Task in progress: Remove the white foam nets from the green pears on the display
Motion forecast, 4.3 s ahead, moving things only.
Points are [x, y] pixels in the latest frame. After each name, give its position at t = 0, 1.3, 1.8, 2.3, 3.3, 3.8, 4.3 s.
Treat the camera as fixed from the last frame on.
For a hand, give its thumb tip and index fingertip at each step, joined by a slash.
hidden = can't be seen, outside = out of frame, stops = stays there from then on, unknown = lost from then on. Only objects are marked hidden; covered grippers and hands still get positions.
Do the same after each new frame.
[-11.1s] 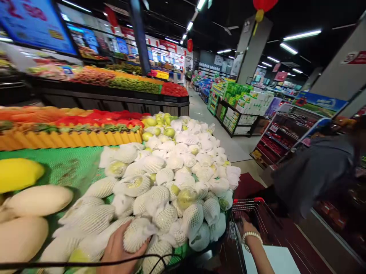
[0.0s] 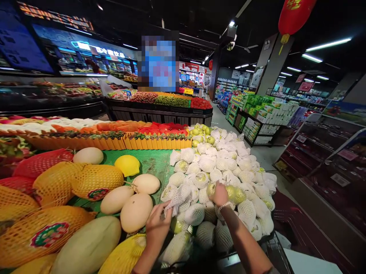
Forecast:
green pear: hidden [202, 180] [238, 202] [238, 215] [203, 181] stops
white foam net: hidden [220, 179] [257, 202] [251, 214] [241, 216] [279, 224] [318, 233]
green pear: hidden hidden [183, 223] [183, 223] [183, 223] [185, 211] [188, 201]
white foam net: hidden hidden [199, 216] [199, 216] hidden hidden [181, 199]
left hand: [168, 207]/[170, 205] [211, 182]/[203, 173] [244, 210]/[235, 188] [233, 208]/[231, 207] [206, 197]/[204, 197] unknown

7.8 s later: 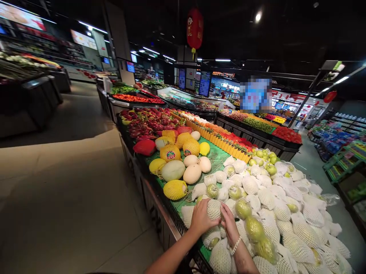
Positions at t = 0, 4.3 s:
green pear in white foam net: [214, 209] [169, 184]
left hand: [216, 217]/[212, 201] [170, 188]/[166, 177]
right hand: [222, 205]/[219, 203] [184, 199]/[181, 199]

